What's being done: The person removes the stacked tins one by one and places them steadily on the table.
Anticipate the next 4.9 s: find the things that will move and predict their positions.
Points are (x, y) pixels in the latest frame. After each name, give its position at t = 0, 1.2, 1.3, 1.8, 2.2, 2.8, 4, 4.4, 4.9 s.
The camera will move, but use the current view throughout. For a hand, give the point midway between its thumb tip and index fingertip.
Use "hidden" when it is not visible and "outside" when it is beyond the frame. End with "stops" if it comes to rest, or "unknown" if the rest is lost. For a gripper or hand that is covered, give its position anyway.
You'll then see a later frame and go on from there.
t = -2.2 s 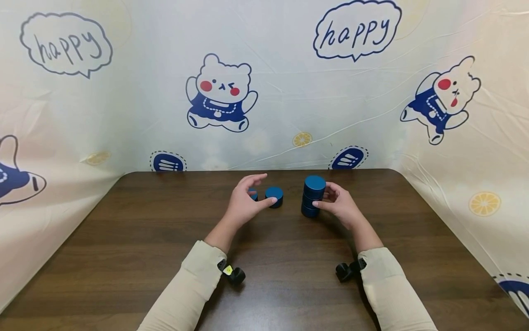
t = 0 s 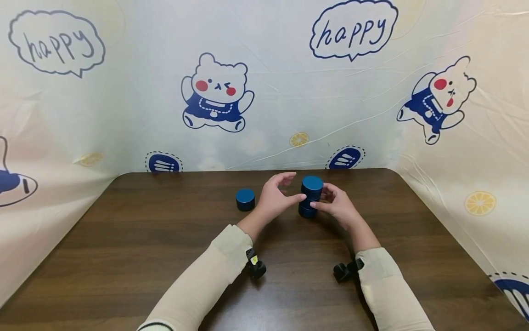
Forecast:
round blue tin: (312, 187) (313, 186) (313, 186) (312, 187) (308, 186) (305, 186) (296, 189) (294, 191) (287, 191)
left hand: (293, 184) (307, 183) (307, 183) (306, 184) (303, 183) (300, 183) (291, 187) (288, 188) (282, 188)

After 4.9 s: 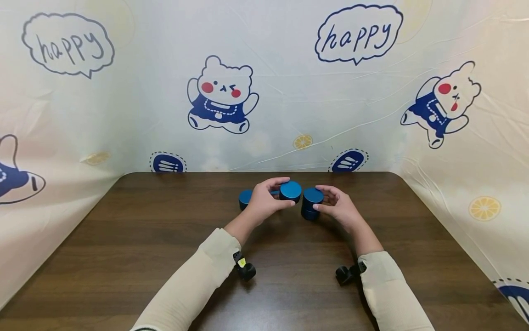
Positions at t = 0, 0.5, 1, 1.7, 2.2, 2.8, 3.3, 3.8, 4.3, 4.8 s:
round blue tin: (290, 192) (283, 190) (277, 191) (266, 192) (259, 193) (249, 191) (242, 192) (237, 191) (233, 192) (229, 194)
left hand: (285, 190) (277, 188) (271, 190) (261, 190) (253, 191) (242, 189) (235, 189) (230, 189) (226, 189) (221, 191)

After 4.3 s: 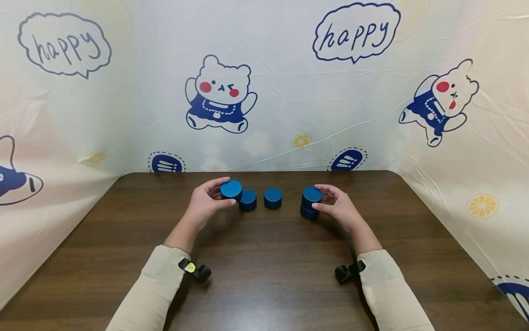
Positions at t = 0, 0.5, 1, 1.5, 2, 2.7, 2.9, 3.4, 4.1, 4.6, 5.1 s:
round blue tin: (231, 191) (227, 193) (224, 196) (221, 197) stops
left hand: (225, 189) (220, 191) (217, 194) (213, 195) (213, 198) (212, 198) (212, 198) (211, 191) (211, 186) (212, 185) (216, 184)

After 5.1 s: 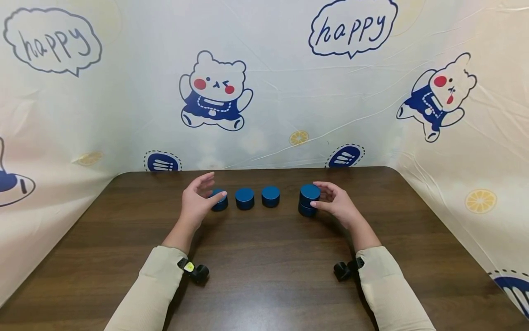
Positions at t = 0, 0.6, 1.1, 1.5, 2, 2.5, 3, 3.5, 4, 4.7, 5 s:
left hand: (212, 183) (225, 186) (233, 189) (239, 190) (248, 191) (257, 193) (265, 192) (273, 192) (279, 192) (288, 193) (292, 192)

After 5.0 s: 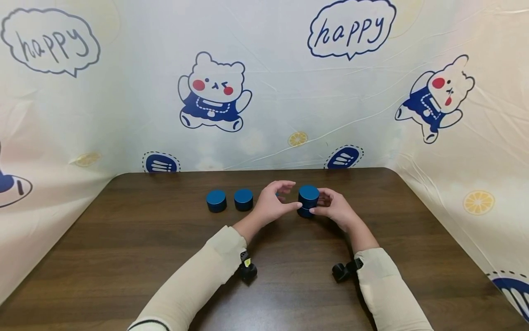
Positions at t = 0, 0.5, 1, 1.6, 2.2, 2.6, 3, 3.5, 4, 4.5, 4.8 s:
round blue tin: (308, 196) (308, 196) (308, 196) (309, 196) (307, 196) (306, 195) (304, 195) (301, 195) (299, 196) (293, 196) (289, 197)
left hand: (290, 193) (296, 192) (301, 192) (301, 194) (299, 194) (298, 193) (297, 194) (293, 194) (291, 195) (285, 195) (282, 196)

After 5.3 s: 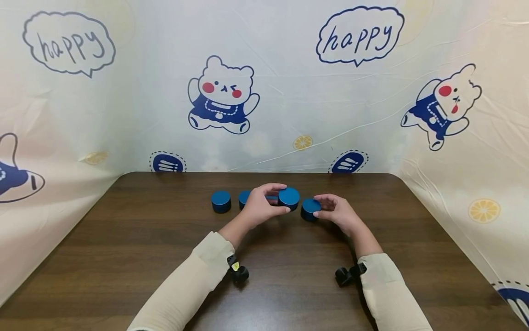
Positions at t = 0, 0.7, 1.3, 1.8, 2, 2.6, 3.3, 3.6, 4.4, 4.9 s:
round blue tin: (288, 199) (276, 196) (271, 197) (265, 195) (262, 195) (250, 193) (237, 193) (231, 192) (218, 191) (212, 191)
left hand: (281, 197) (268, 195) (261, 196) (256, 194) (253, 193) (241, 193) (227, 192) (222, 191) (208, 190) (202, 190)

